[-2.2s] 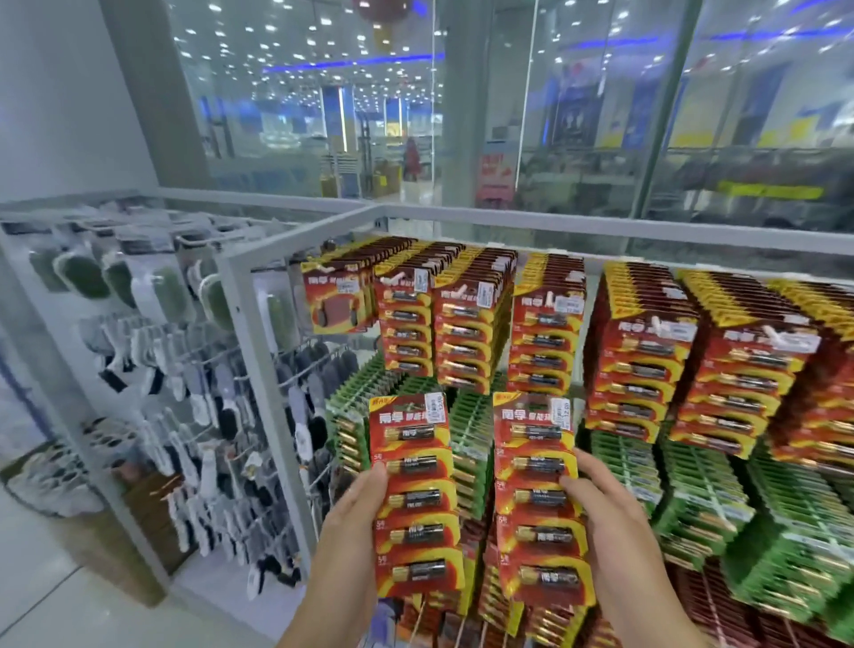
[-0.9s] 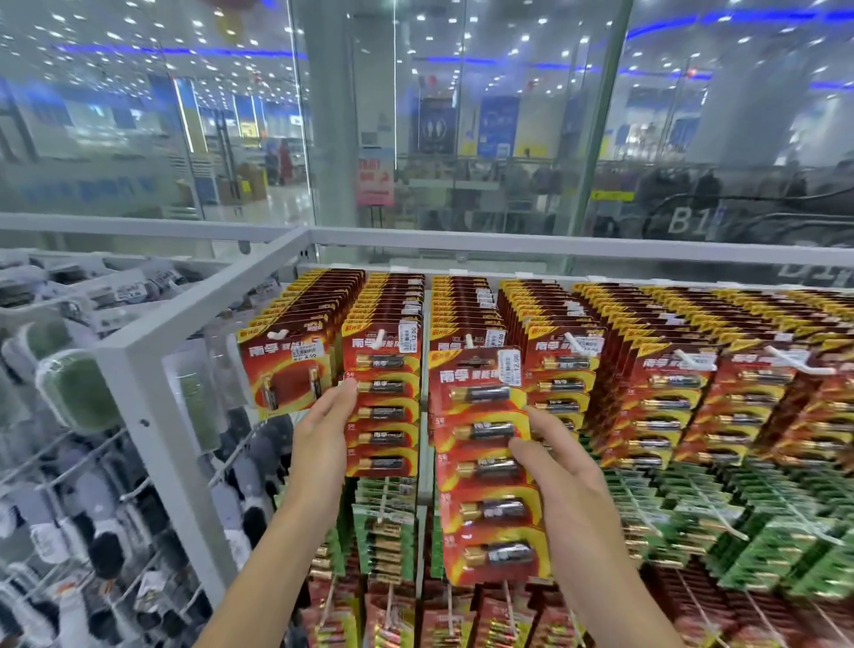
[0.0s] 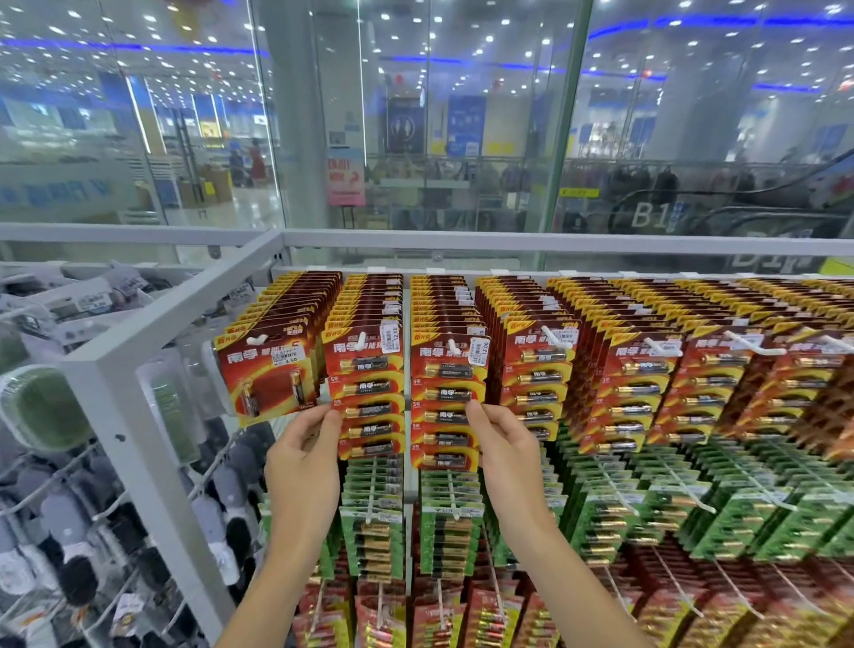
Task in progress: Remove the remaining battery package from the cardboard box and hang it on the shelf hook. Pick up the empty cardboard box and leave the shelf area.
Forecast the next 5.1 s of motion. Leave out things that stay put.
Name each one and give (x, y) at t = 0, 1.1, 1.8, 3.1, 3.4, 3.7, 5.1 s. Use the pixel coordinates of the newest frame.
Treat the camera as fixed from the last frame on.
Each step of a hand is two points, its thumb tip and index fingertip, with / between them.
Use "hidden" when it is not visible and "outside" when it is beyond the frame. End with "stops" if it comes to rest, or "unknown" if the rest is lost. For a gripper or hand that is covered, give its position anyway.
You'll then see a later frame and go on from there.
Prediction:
left hand: (332, 407)/(338, 396) outside outside outside outside outside unknown
right hand: (469, 401)/(460, 402) outside unknown

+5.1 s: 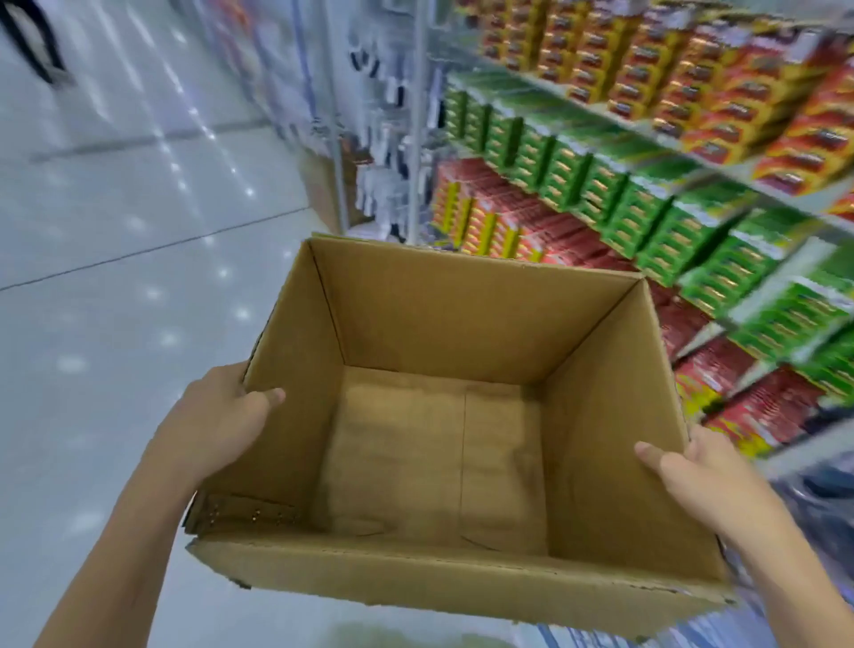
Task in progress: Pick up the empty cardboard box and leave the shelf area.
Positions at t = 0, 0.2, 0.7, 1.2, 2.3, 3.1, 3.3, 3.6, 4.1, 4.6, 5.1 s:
open brown cardboard box: (456, 441) (346, 432) (4, 494) outside hidden hidden hidden hidden hidden hidden hidden
left hand: (269, 394)/(274, 400) (104, 438)/(111, 442) outside outside unknown
right hand: (622, 443)/(630, 450) (481, 394)/(500, 395) (117, 348)/(133, 345) outside unknown

